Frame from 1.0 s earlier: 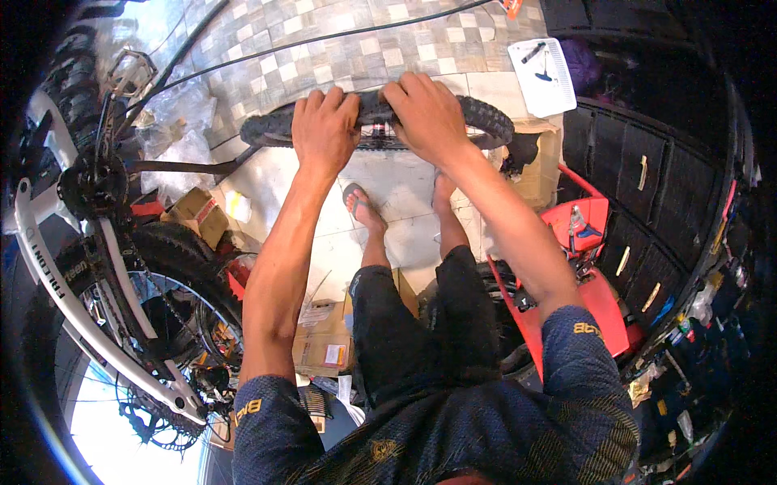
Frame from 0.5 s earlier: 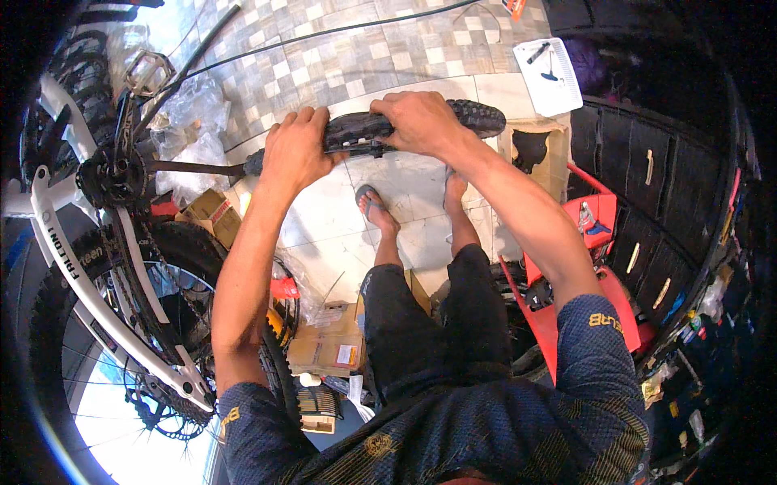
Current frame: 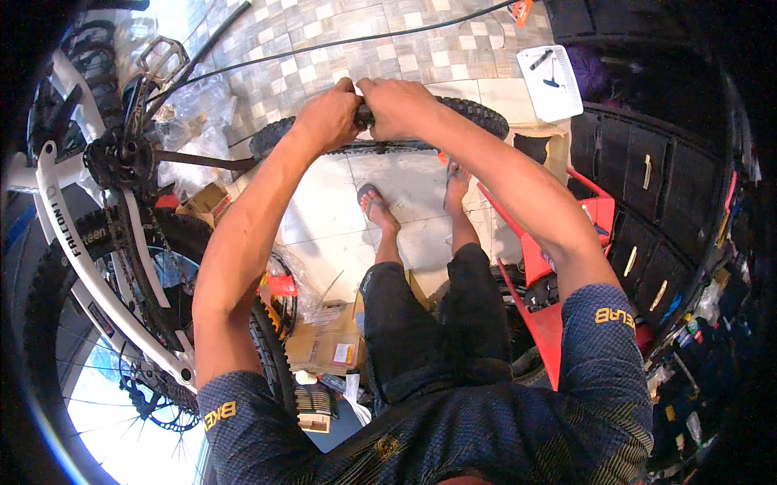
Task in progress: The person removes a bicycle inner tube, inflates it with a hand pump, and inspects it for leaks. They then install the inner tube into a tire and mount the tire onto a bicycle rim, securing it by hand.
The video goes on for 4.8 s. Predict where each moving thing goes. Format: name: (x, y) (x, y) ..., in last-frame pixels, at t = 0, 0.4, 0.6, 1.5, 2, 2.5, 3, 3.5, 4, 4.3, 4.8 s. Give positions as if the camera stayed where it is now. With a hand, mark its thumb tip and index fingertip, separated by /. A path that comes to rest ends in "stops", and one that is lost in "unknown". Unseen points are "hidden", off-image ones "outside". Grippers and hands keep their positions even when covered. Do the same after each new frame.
bicycle wheel with black knobby tire: (378, 129) (380, 116) (377, 110) (377, 173) (405, 192) (443, 148) (447, 114) (444, 96) (468, 143) (453, 123) (459, 115)
left hand: (355, 124)/(353, 113) (352, 97)/(350, 87) (354, 81)/(354, 75) (336, 226)/(348, 200) (367, 248)/(381, 226) (410, 151)/(411, 137) (405, 109)/(405, 99) (418, 75)/(419, 70) (407, 131)/(423, 113) (415, 90)/(439, 66) (411, 167)/(387, 139)
right hand: (380, 125)/(378, 106) (381, 93)/(381, 87) (377, 82)/(375, 68) (405, 230)/(391, 191) (436, 256)/(428, 224) (445, 158)/(441, 140) (441, 113)/(439, 103) (448, 81)/(441, 66) (476, 179)/(495, 127) (459, 191)/(479, 162) (423, 182)/(420, 156)

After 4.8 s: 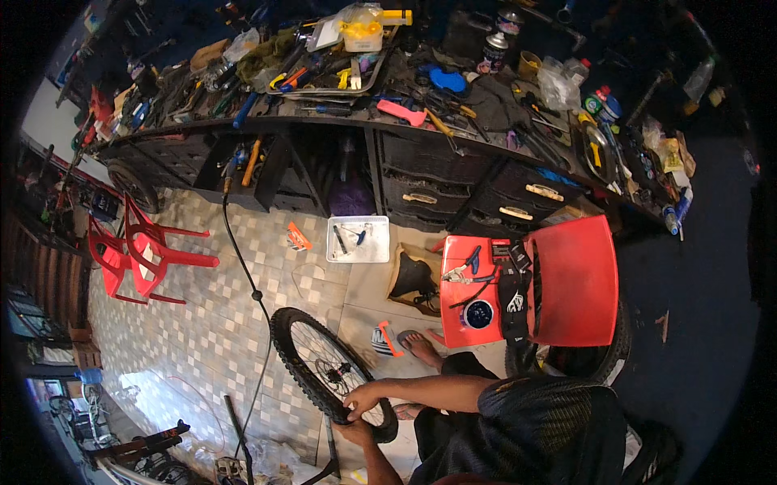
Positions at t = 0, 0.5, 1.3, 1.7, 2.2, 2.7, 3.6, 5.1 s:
bicycle wheel with black knobby tire: (333, 372) (339, 368) (315, 352) (308, 369) (310, 393) (327, 391) (346, 360) (349, 356)
black tire lever: hidden hidden (432, 66) (379, 223) (352, 362) (308, 351) (312, 373) (322, 362)
left hand: (355, 410)/(332, 415) (329, 388)/(310, 384) (305, 386)/(285, 379) (292, 393)/(281, 393) (294, 428)/(291, 428) (310, 426)/(311, 427) (330, 395)/(326, 403) (324, 395)/(328, 397)
right hand: (350, 421)/(346, 406) (389, 114)/(391, 111) (428, 44)/(431, 44) (369, 187)/(372, 196) (343, 371)/(346, 366) (307, 350)/(300, 347) (315, 375)/(314, 367) (326, 364)/(323, 359)

